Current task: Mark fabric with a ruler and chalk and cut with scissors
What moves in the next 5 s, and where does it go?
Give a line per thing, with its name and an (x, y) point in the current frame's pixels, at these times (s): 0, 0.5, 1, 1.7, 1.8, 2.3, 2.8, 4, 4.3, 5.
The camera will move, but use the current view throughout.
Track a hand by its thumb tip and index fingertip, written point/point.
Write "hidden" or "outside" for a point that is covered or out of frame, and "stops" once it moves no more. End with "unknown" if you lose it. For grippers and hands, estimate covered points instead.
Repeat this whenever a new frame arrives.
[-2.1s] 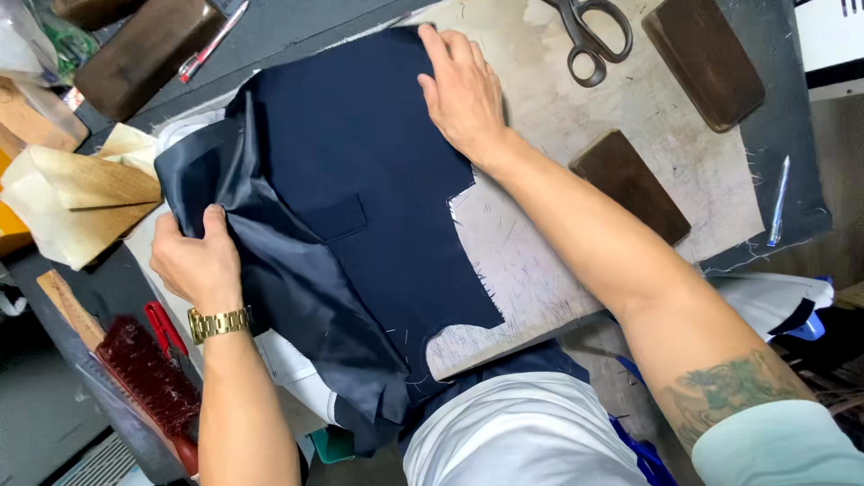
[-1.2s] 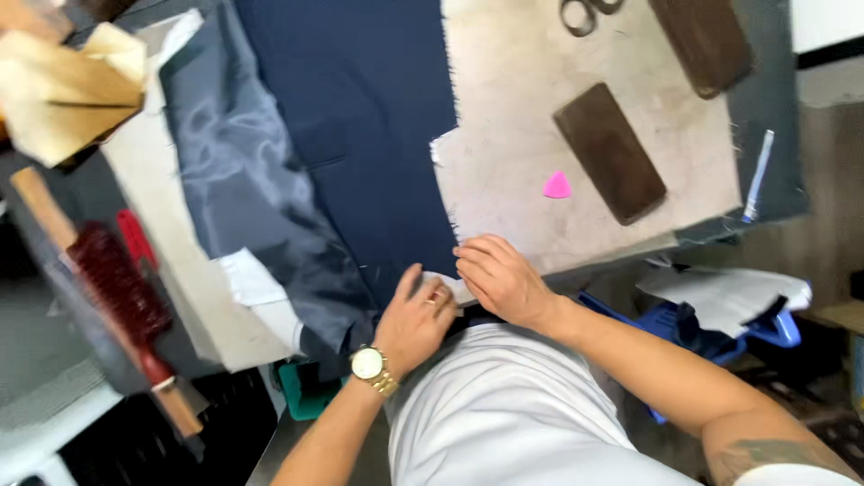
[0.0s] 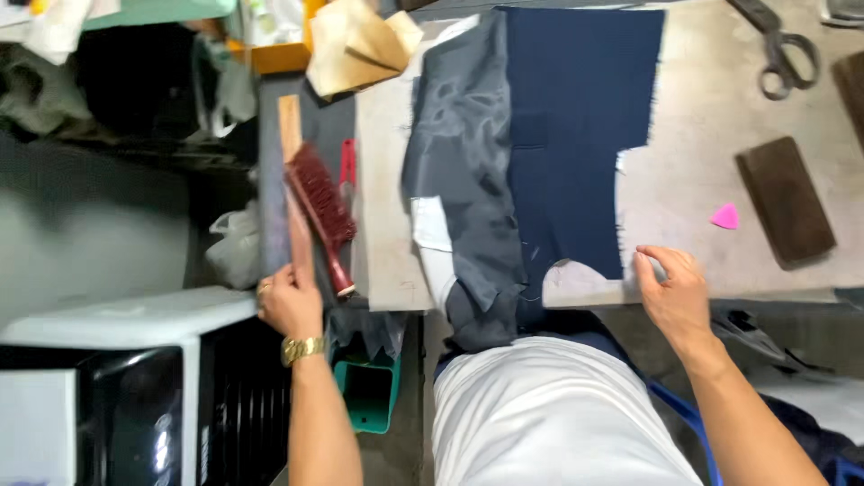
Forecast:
pink tailor's chalk: (725, 217) (716, 220) (725, 246) (671, 288) (664, 290) (660, 284) (649, 296) stops
curved translucent ruler: (273, 216) (289, 190) (596, 168) (630, 171) (631, 170) (624, 170) stops
left hand: (302, 273)/(297, 269) (288, 296)/(292, 306) (591, 235)/(584, 228) (616, 254)/(615, 211) (615, 258)/(616, 212) (609, 235)/(610, 199) stops
right hand: (641, 259)/(636, 253) (712, 223)/(718, 212) (705, 235)/(707, 245) (657, 290)/(657, 284) (648, 293)/(649, 286) (649, 284)/(647, 284) (638, 295)/(637, 298) stops

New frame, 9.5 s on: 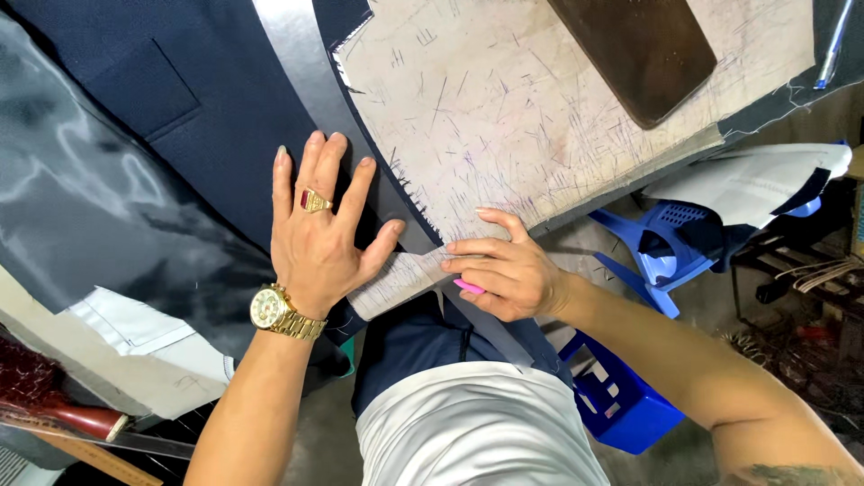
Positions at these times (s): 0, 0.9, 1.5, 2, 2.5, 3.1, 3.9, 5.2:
pink tailor's chalk: (468, 286) (468, 286) (467, 286) (467, 286) (467, 287) (464, 287) (355, 72) (447, 257)
curved translucent ruler: (351, 135) (348, 135) (349, 137) (351, 140) (352, 140) (351, 138) (357, 158) (362, 155)
left hand: (401, 213)/(372, 162) (402, 216)/(373, 159) (400, 217)/(373, 160) (400, 215)/(371, 160) (400, 217)/(367, 160) (410, 243)/(364, 157) stops
right hand: (464, 285)/(460, 279) (461, 286)/(463, 281) (461, 287)/(464, 284) (460, 286)/(463, 283) (459, 287)/(462, 283) (458, 287)/(459, 283) (358, 72)/(355, 68) (449, 264)/(463, 270)

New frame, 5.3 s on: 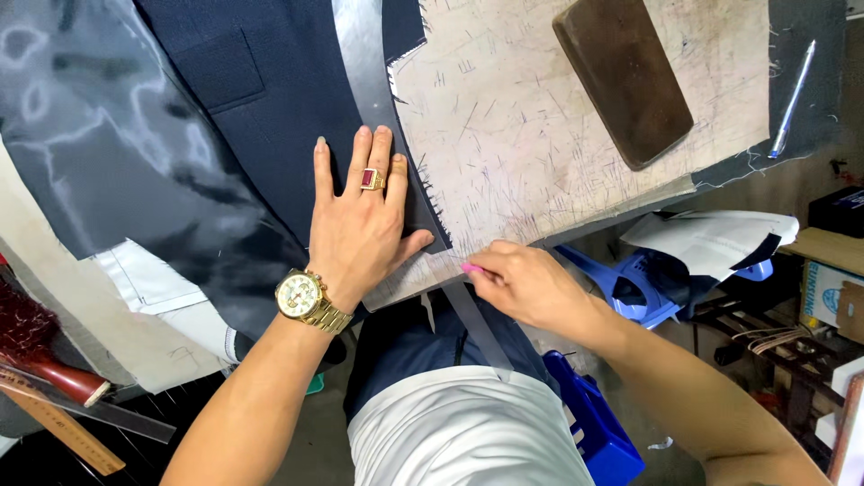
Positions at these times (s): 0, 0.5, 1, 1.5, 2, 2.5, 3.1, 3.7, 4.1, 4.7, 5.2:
pink tailor's chalk: (471, 269) (494, 236) (484, 179) (429, 94) (411, 72) (412, 70) (401, 62) (406, 121) (538, 179) (554, 178) (473, 142)
curved translucent ruler: (400, 155) (403, 155) (396, 142) (395, 125) (395, 124) (394, 124) (392, 123) (392, 125) (375, 130) (383, 163) (392, 153)
left hand: (427, 238)/(401, 156) (429, 239)/(402, 155) (421, 200)/(392, 123) (411, 182)/(388, 104) (409, 183)/(388, 103) (410, 182)/(389, 102) (408, 180)/(387, 103) (410, 180)/(387, 100) (383, 207)/(384, 178) (448, 312)/(451, 304) (408, 190)/(381, 126)
right hand: (473, 275)/(484, 282) (496, 239)/(492, 236) (487, 181)/(485, 169) (435, 94)/(436, 82) (418, 73)/(418, 65) (420, 71)/(420, 65) (407, 57)/(407, 54) (407, 124)/(403, 124) (546, 182)/(548, 170) (551, 178)/(561, 170) (474, 144)/(476, 145)

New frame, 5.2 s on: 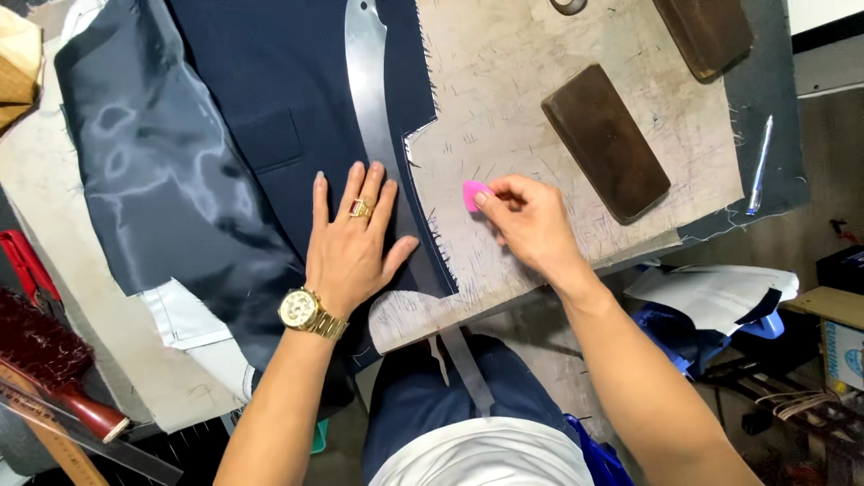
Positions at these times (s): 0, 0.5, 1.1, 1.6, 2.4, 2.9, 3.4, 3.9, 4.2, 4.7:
pink tailor's chalk: (474, 194) (413, 132) (407, 129) (407, 133) (544, 227) (550, 223) (549, 214) (563, 195) (584, 140) (501, 92)
curved translucent ruler: (404, 203) (408, 205) (408, 205) (409, 206) (418, 218) (351, 211) (48, 214) stops
straight clear plastic ruler: (81, 432) (81, 432) (81, 432) (81, 432) (81, 432) (81, 432) (20, 417) (162, 309) (456, 87) (463, 89)
left hand: (417, 235)/(395, 181) (423, 239)/(405, 187) (420, 243)/(403, 189) (421, 242)/(403, 188) (478, 351)/(469, 357) (366, 356)/(369, 329) (68, 462)/(85, 453) (147, 351)/(139, 328) (390, 131)/(399, 107) (387, 123)/(403, 106)
right hand: (475, 196)/(477, 197) (415, 130)/(414, 129) (409, 127)/(431, 149) (409, 132)/(435, 156) (546, 216)/(572, 228) (534, 228)/(565, 242) (535, 221)/(553, 217) (550, 193)/(554, 208) (576, 141)/(576, 131) (490, 91)/(491, 90)

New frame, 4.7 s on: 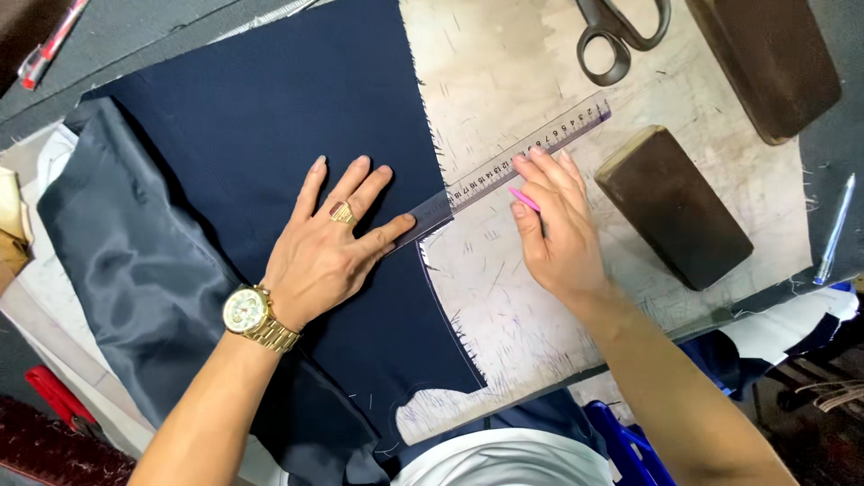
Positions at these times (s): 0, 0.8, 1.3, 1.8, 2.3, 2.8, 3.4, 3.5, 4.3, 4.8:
pink tailor's chalk: (525, 200) (523, 196) (522, 195) (519, 195) (432, 256) (411, 250) (543, 246) (578, 265) (600, 258) (583, 257)
straight clear plastic ruler: (479, 182) (483, 179) (481, 180) (481, 181) (477, 180) (474, 185) (473, 182) (471, 182) (424, 197) (395, 202)
left hand: (396, 239)/(413, 220) (394, 240)/(417, 218) (398, 241)/(417, 218) (391, 234)/(426, 214) (395, 237)/(423, 217) (396, 239)/(422, 218) (396, 245)/(394, 222) (404, 249)/(369, 234) (376, 318)/(379, 310) (410, 217)/(381, 144)
right hand: (512, 201)/(513, 195) (521, 201)/(517, 193) (520, 202)/(516, 190) (518, 201)/(515, 189) (439, 263)/(433, 253) (426, 239)/(422, 254) (545, 248)/(540, 237) (573, 277)/(578, 243) (611, 196)/(601, 183) (573, 262)/(594, 261)

